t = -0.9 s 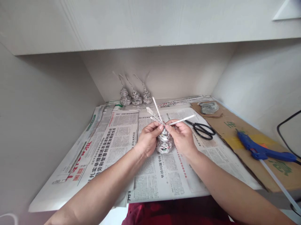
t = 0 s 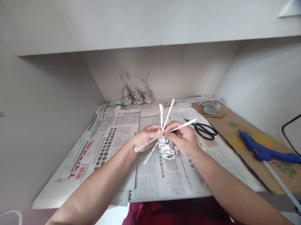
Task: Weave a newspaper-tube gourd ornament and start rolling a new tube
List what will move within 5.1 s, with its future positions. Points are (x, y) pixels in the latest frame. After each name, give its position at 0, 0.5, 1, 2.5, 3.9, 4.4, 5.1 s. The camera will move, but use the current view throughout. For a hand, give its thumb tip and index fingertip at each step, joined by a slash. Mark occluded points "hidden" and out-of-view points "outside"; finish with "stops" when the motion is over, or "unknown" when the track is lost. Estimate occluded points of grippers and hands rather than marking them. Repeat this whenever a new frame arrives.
woven newspaper gourd with loose tube ends: (167, 146) (167, 158) (162, 151) (161, 137) (161, 133) (160, 135) (158, 135)
left hand: (166, 131)/(165, 133) (164, 136)/(166, 135) (167, 129)/(163, 130) (164, 125)/(162, 126) (165, 128)/(164, 128) (165, 129)/(164, 130) (162, 126)/(161, 126)
right hand: (163, 134)/(164, 133) (162, 137)/(159, 133) (165, 130)/(165, 127) (168, 127)/(165, 123) (166, 126)/(165, 127) (167, 127)/(170, 128) (209, 152)/(206, 156)

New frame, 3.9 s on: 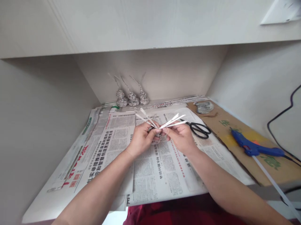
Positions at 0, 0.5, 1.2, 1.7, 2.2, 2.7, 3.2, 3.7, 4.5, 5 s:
woven newspaper gourd with loose tube ends: (157, 135) (157, 136) (154, 137) (153, 137) (151, 135) (153, 137) (154, 137) (155, 140) (155, 142) (155, 144)
black scissors: (196, 128) (196, 128) (196, 128) (193, 128) (186, 147) (186, 152) (186, 153) (185, 153) (180, 154) (181, 155)
left hand: (161, 129)/(160, 130) (162, 130)/(161, 131) (158, 127)/(157, 128) (157, 127)/(152, 127) (155, 127)/(150, 126) (154, 126)/(149, 125) (155, 127)/(149, 126) (158, 131)/(153, 129) (161, 134)/(152, 132) (161, 136)/(153, 133)
right hand: (163, 128)/(161, 128) (163, 128)/(166, 130) (204, 151)/(201, 155) (198, 133)/(196, 129) (181, 151)/(187, 151) (177, 152)/(179, 153) (176, 151)/(178, 152) (176, 148)/(177, 153) (173, 154)/(187, 155) (174, 155)/(187, 157)

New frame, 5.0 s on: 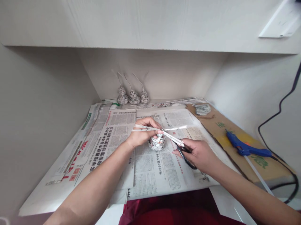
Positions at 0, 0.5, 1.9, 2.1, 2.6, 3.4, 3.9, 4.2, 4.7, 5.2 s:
woven newspaper gourd with loose tube ends: (157, 141) (157, 139) (160, 137) (160, 136) (161, 134) (161, 134) (161, 139) (163, 142) (161, 144) (160, 147)
black scissors: (182, 152) (196, 136) (200, 136) stops
left hand: (164, 133)/(156, 130) (162, 128)/(154, 127) (160, 123)/(153, 124) (159, 123)/(152, 124) (160, 123)/(152, 124) (161, 124)/(157, 122) (162, 126)/(159, 126) (163, 127)/(159, 125) (164, 129)/(162, 124) (164, 130)/(161, 126)
right hand: (175, 152)/(186, 154) (196, 138)/(201, 140) (163, 121)/(161, 123) (162, 122)/(161, 122) (161, 123)/(162, 124) (161, 124)/(162, 123) (161, 124)/(162, 124) (162, 126)/(162, 124) (161, 127)/(163, 126) (160, 128)/(159, 130)

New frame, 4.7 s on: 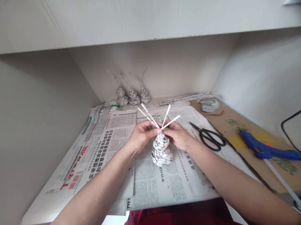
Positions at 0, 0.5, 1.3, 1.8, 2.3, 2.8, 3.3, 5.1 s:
woven newspaper gourd with loose tube ends: (162, 149) (160, 152) (160, 144) (159, 145) (164, 150) (166, 154) (154, 139) (156, 135)
black scissors: (208, 137) (208, 137) (208, 137) (208, 137) (208, 137) (208, 137) (206, 135) (188, 146)
left hand: (163, 132)/(162, 126) (164, 133)/(161, 128) (164, 128)/(157, 126) (166, 131)/(163, 130) (167, 135)/(162, 134) (169, 138)/(162, 134) (164, 131)/(153, 125) (165, 134)/(160, 121)
right hand: (161, 129)/(163, 128) (160, 131)/(159, 132) (161, 125)/(162, 128) (162, 125)/(164, 129) (161, 129)/(164, 130) (165, 141)/(162, 140) (213, 139)/(212, 136) (194, 151)/(197, 150)

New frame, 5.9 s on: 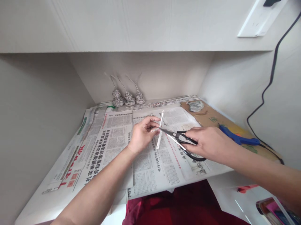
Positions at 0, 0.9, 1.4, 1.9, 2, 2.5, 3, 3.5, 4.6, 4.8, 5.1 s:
woven newspaper gourd with loose tube ends: (154, 130) (153, 136) (157, 136) (159, 133) (159, 133) (158, 134) (157, 134) (154, 137) (157, 143) (156, 141) (157, 138)
black scissors: (181, 139) (191, 129) stops
left hand: (160, 130)/(159, 121) (157, 121)/(152, 121) (154, 118)/(151, 120) (157, 120)/(154, 122) (158, 120)/(155, 121) (156, 120)/(154, 121) (158, 120)/(155, 121) (158, 121)/(155, 124) (158, 127)/(153, 127) (158, 124)/(154, 124) (158, 122)/(158, 121)
right hand: (183, 143)/(194, 144) (193, 129)/(196, 130) (152, 121)/(154, 122) (157, 121)/(158, 123) (157, 121)/(158, 122) (157, 122)/(158, 124) (157, 122)/(158, 122) (157, 123)/(158, 123) (155, 128)/(156, 127) (156, 125)/(158, 125) (157, 122)/(161, 123)

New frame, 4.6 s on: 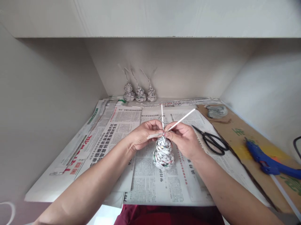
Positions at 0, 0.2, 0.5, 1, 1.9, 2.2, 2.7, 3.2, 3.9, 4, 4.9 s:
woven newspaper gourd with loose tube ends: (163, 152) (163, 148) (164, 145) (163, 144) (162, 143) (163, 143) (168, 148) (168, 147) (166, 142) stops
left hand: (167, 133)/(162, 131) (167, 129)/(163, 127) (168, 127)/(168, 125) (168, 126)/(166, 125) (170, 127)/(166, 126) (168, 125)/(164, 125) (171, 128)/(167, 127) (171, 128)/(165, 128) (166, 122)/(160, 121) (166, 122)/(160, 121) (168, 125)/(165, 125)
right hand: (163, 133)/(165, 132) (165, 129)/(168, 129) (167, 126)/(171, 128) (167, 127)/(168, 127) (172, 125)/(170, 125) (169, 126)/(170, 127) (170, 125)/(171, 126) (169, 126)/(169, 126) (166, 129)/(166, 127) (166, 129)/(167, 127) (168, 126)/(169, 128)

